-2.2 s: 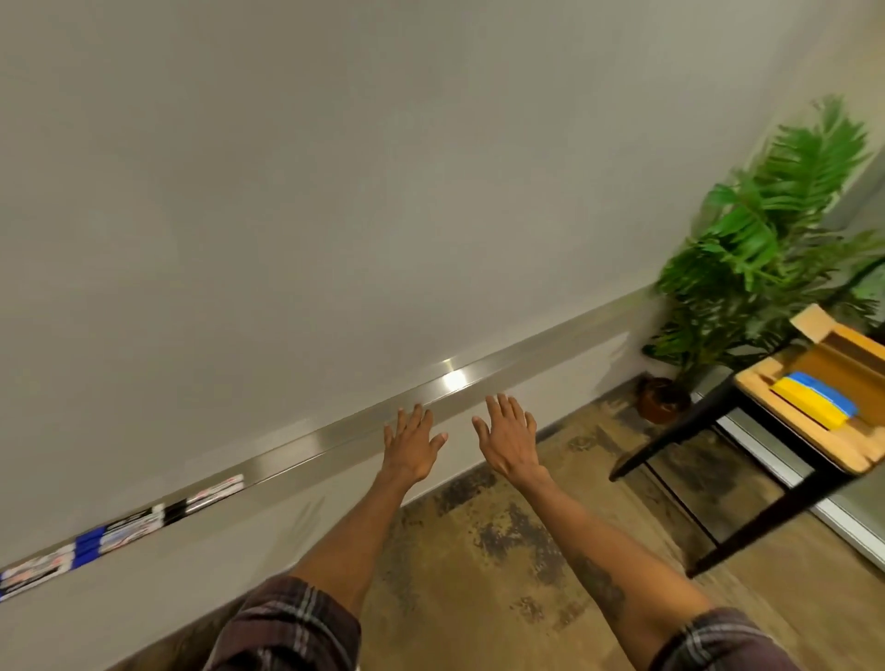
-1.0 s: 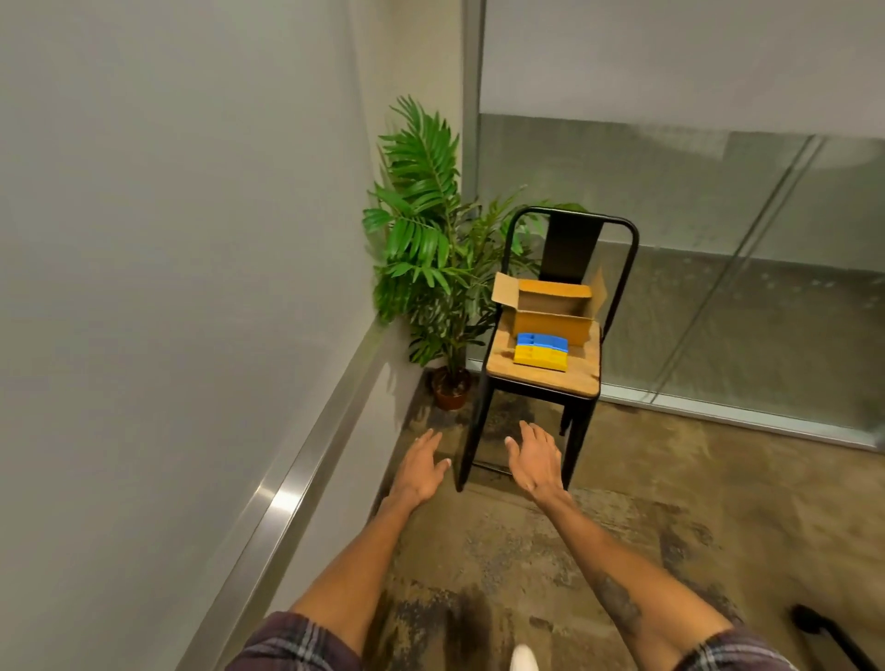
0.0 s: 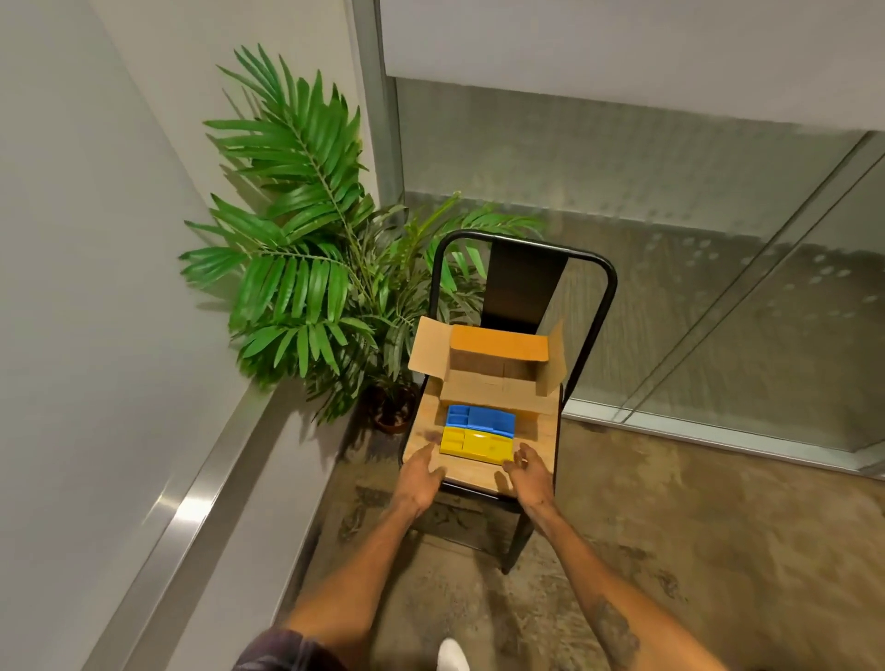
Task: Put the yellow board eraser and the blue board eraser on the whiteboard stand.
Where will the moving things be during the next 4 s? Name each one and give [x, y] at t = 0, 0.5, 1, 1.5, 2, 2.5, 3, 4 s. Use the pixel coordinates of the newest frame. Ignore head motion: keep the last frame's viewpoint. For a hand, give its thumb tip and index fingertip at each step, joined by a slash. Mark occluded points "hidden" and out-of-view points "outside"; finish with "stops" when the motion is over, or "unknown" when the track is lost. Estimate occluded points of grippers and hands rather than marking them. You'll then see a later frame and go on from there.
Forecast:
yellow board eraser: [477, 445] [476, 444] [458, 452] [349, 531] outside outside outside hidden
left hand: [441, 470]/[434, 444] [453, 452]/[452, 434] [431, 466]/[428, 445] [316, 578]/[307, 548] outside outside outside unknown
right hand: [509, 468]/[519, 451] [495, 465]/[504, 446] [482, 466]/[496, 449] [370, 548]/[384, 513] outside outside outside outside

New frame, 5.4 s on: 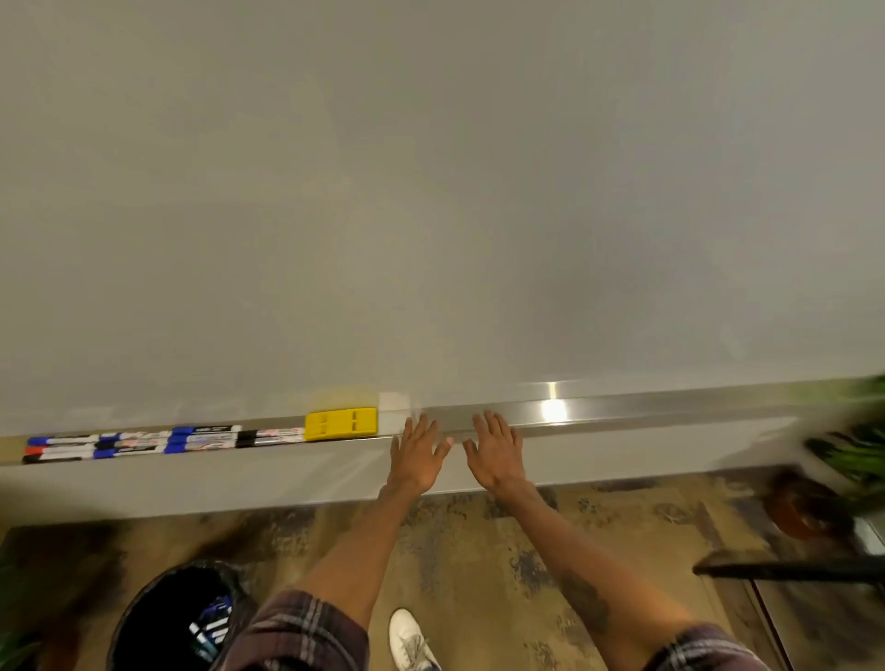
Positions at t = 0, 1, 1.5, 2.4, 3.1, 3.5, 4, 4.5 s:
blue board eraser: outside outside outside outside outside outside outside [760, 506]
left hand: [449, 436]/[434, 415] [828, 540]/[814, 506] outside outside outside outside outside/[884, 504] [714, 508]/[710, 488]
right hand: [470, 436]/[478, 412] [879, 559]/outside outside outside outside outside outside [794, 533]/[791, 515]

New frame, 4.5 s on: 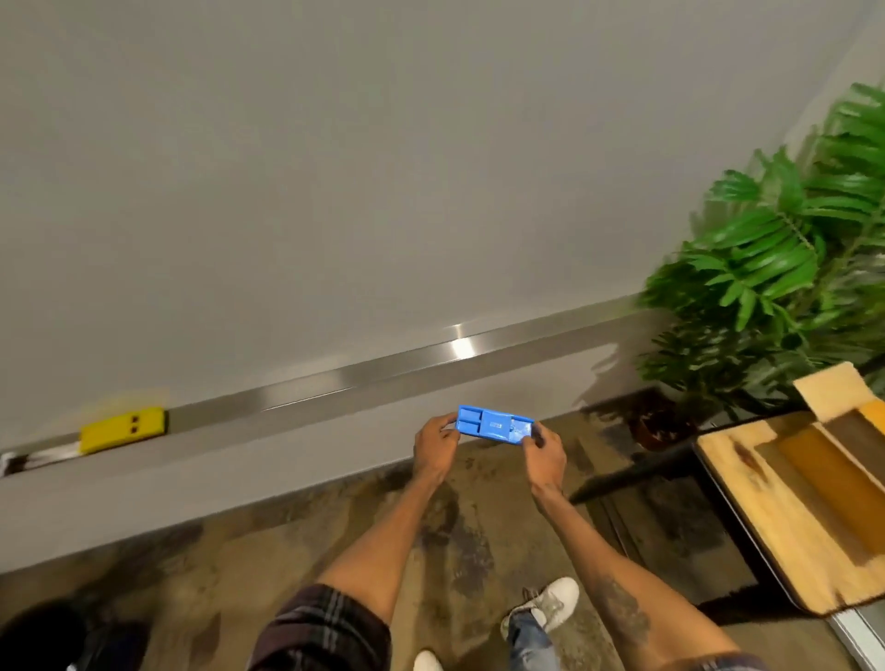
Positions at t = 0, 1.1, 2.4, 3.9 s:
blue board eraser: [495, 425] [208, 419] [169, 404] [139, 415]
left hand: [446, 435]/[451, 417] [172, 450]/[165, 434] [122, 424]/[128, 412] [64, 472]/[72, 443]
right hand: [522, 442]/[528, 427] [246, 417]/[247, 399] [211, 407]/[221, 399] [95, 458]/[116, 426]

